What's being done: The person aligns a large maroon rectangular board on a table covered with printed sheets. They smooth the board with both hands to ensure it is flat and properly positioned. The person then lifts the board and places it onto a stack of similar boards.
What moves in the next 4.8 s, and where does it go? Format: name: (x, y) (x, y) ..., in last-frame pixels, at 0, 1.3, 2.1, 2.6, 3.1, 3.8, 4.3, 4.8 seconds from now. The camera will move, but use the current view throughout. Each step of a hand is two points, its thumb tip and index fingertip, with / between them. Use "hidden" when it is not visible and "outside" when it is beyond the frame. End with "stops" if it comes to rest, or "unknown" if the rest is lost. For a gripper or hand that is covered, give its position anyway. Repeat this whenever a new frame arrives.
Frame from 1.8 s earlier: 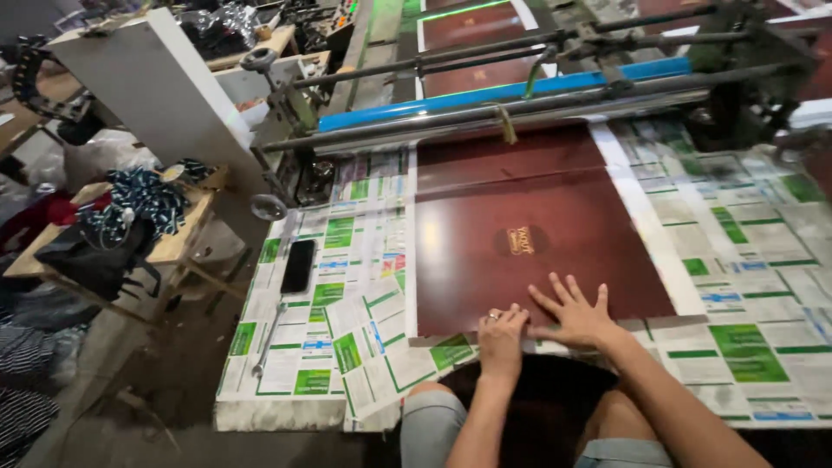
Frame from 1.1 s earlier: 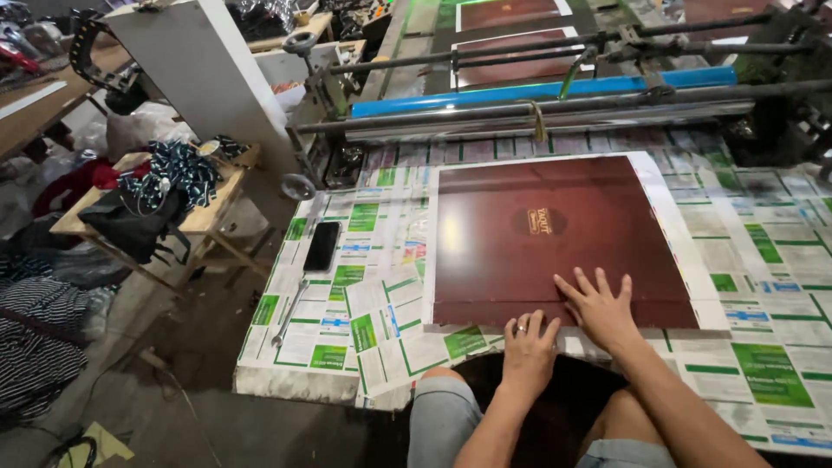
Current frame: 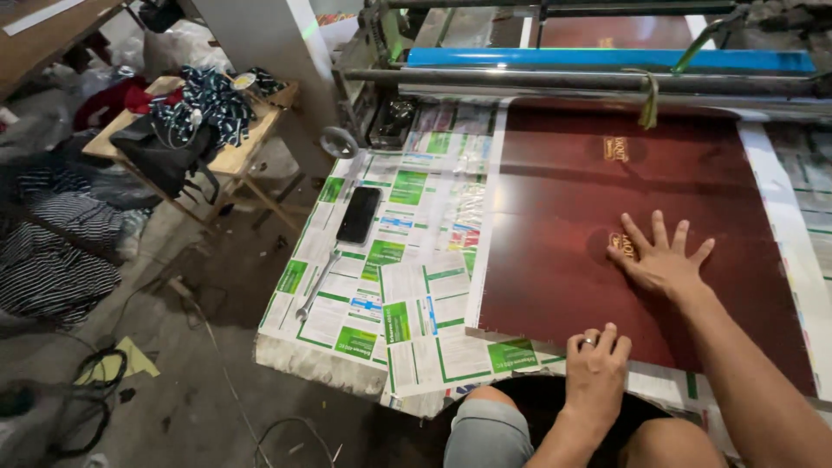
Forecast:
maroon printed sheet with gold logo: (616, 149) outside outside outside outside hidden hidden hidden
maroon printed sheet with gold logo: (621, 247) (642, 247) (661, 202) (649, 147) outside stops
maroon printed sheet with gold logo: hidden hidden hidden (634, 250) (636, 247) (639, 218) (632, 161) (636, 122)
left hand: (621, 359)/(623, 343) (623, 387)/(637, 362) (624, 375)/(634, 349) (623, 365)/(631, 348) (644, 363)/(654, 343) (629, 362)/(634, 338) stops
right hand: (609, 252)/(627, 215) (638, 355)/(644, 314) (629, 304)/(647, 265) (628, 258)/(650, 223) (685, 356)/(652, 317) (643, 354)/(644, 311) (630, 276)/(648, 234) (632, 267)/(653, 228)

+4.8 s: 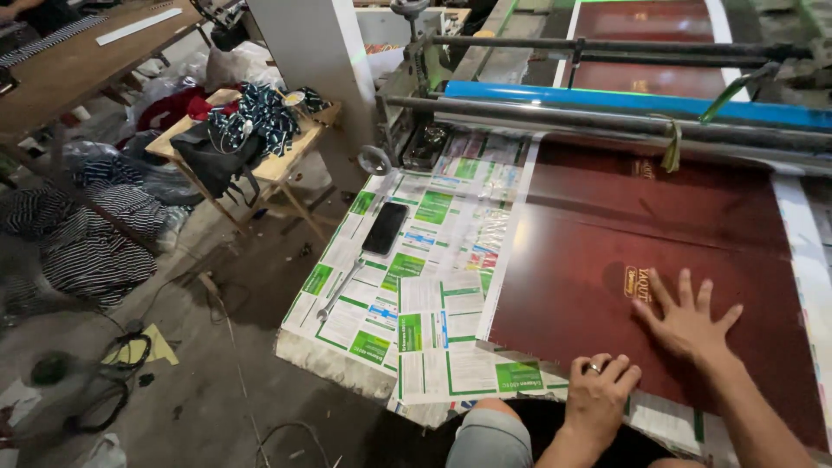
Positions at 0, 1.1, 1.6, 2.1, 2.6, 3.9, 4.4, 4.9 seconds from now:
maroon printed sheet with gold logo: (643, 168) (678, 79) (678, 79) (678, 79) (678, 79) (678, 79) hidden hidden
maroon printed sheet with gold logo: (637, 282) (653, 277) (642, 224) (632, 224) (610, 184) (664, 39) (664, 39) hidden
maroon printed sheet with gold logo: hidden hidden hidden (634, 311) (634, 311) (649, 233) (651, 192) (682, 187)
maroon printed sheet with gold logo: hidden hidden hidden hidden hidden hidden (630, 292) (646, 300)
left hand: (626, 387)/(634, 372) (625, 416)/(635, 390) (637, 418)/(640, 385) (615, 405)/(620, 389) (626, 394)/(638, 386) (626, 411)/(634, 386) (611, 391)/(620, 373) (632, 395)/(646, 373)
right hand: (636, 304)/(658, 268) (639, 401)/(654, 363) (636, 332)/(659, 296) (626, 327)/(647, 292) (648, 314)/(636, 301) (626, 342)/(643, 304) (619, 304)/(644, 269) (675, 416)/(656, 371)

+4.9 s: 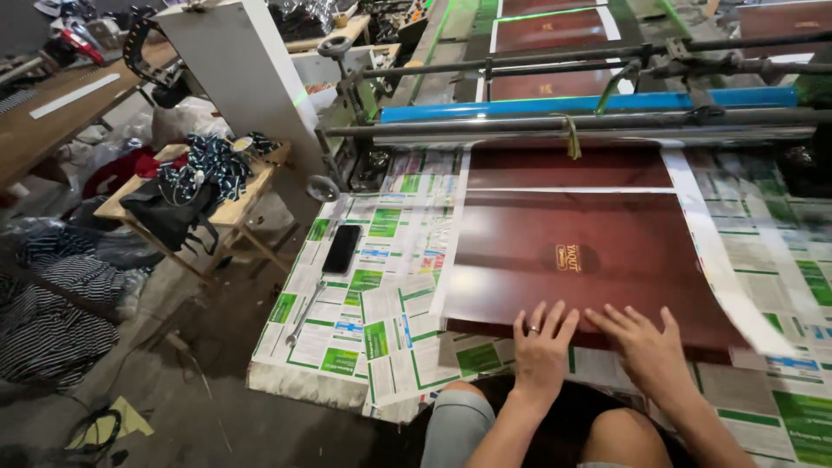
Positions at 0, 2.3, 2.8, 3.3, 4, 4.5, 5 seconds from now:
maroon printed sheet with gold logo: (568, 257) (554, 9) stops
maroon printed sheet with gold logo: hidden (564, 243) (564, 243) (558, 221) (561, 174) (552, 88) (552, 88)
left hand: (567, 337)/(574, 316) outside (531, 325)/(523, 302) (558, 356)/(566, 330) (547, 343)/(557, 327) (553, 340)/(565, 321) (565, 362)/(572, 342)
right hand: (612, 350)/(588, 315) (562, 355)/(551, 345) (590, 331)/(592, 307) (573, 313)/(578, 280) (559, 251)/(575, 222) (608, 367)/(586, 328) (614, 334)/(592, 313)

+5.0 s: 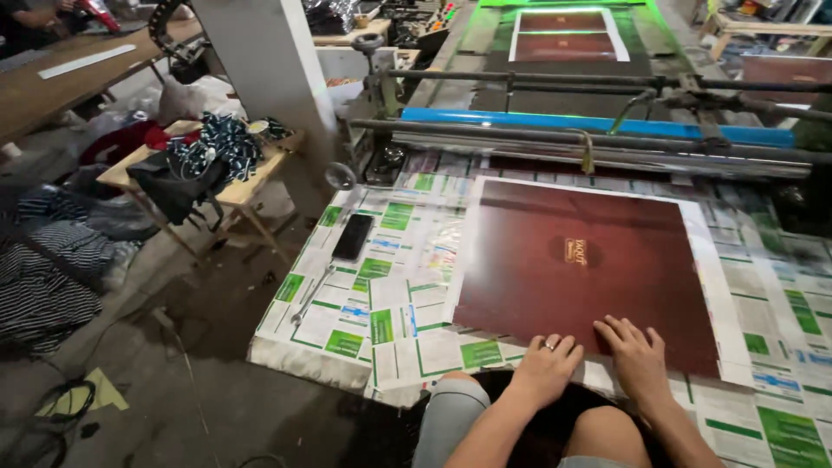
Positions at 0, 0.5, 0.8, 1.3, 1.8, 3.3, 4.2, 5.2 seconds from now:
maroon printed sheet with gold logo: (575, 251) (574, 227) (578, 222) (578, 200) (588, 179) (588, 179) hidden hidden
maroon printed sheet with gold logo: hidden (577, 326) (577, 326) (577, 326) (577, 269) (577, 219) (573, 174) (580, 80)
maroon printed sheet with gold logo: hidden hidden hidden hidden hidden (582, 318) (578, 258) (596, 238)
left hand: (569, 365)/(577, 346) (570, 360)/(580, 345) (572, 355)/(578, 335) (567, 356)/(576, 336) (565, 352)/(574, 337) (575, 350)/(576, 339) (572, 346)/(576, 339) (576, 355)/(580, 338)
right hand: (616, 343)/(597, 321) (585, 328)/(594, 294) (581, 322)/(592, 287) (573, 295)/(589, 260) (575, 317)/(589, 284) (578, 313)/(589, 281) (578, 329)/(581, 286) (592, 349)/(599, 316)

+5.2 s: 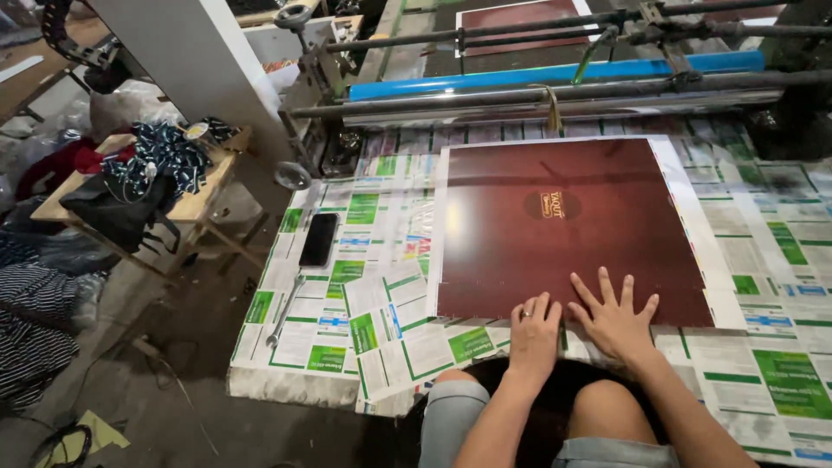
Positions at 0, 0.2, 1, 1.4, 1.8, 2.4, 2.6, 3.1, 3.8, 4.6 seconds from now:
maroon printed sheet with gold logo: (553, 205) (547, 186) (536, 138) (530, 31) (530, 31) (530, 31) (530, 31) hidden hidden hidden
maroon printed sheet with gold logo: hidden hidden (545, 231) (548, 233) (548, 213) (552, 197) (546, 183) (546, 168) (538, 140) (564, 31)
maroon printed sheet with gold logo: hidden hidden hidden hidden (558, 291) (558, 291) (558, 291) (558, 291) (558, 291) (563, 223)
left hand: (554, 323)/(557, 304) (552, 321)/(556, 304) (551, 320)/(549, 312) (551, 318)/(549, 311) (559, 344)/(557, 310) (555, 325)/(560, 305) (555, 321)/(558, 306) (558, 319)/(561, 295) (549, 335)/(555, 306) (555, 304)/(567, 279)
right hand: (572, 311)/(575, 276) (564, 289)/(570, 253) (543, 237)/(556, 205) (569, 321)/(567, 280) (603, 293)/(581, 266) (563, 298)/(568, 263) (557, 280)/(564, 244) (554, 262)/(565, 226) (544, 251)/(558, 217) (600, 306)/(582, 276)

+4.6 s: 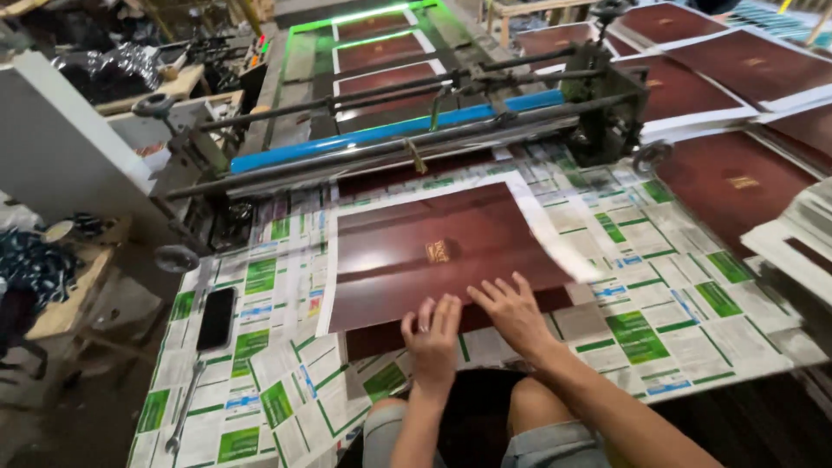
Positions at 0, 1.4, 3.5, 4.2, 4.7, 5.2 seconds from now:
maroon printed sheet with gold logo: (438, 251) (411, 179) (366, 106) stops
maroon printed sheet with gold logo: hidden (438, 255) (438, 255) (438, 255) (434, 253) (425, 223)
left hand: (452, 323)/(454, 298) (466, 345)/(461, 323) unknown
right hand: (493, 314)/(472, 293) (441, 276)/(449, 243) (406, 346)/(409, 306) (417, 343)/(420, 305) (472, 334)/(446, 293) (476, 272)/(453, 255)

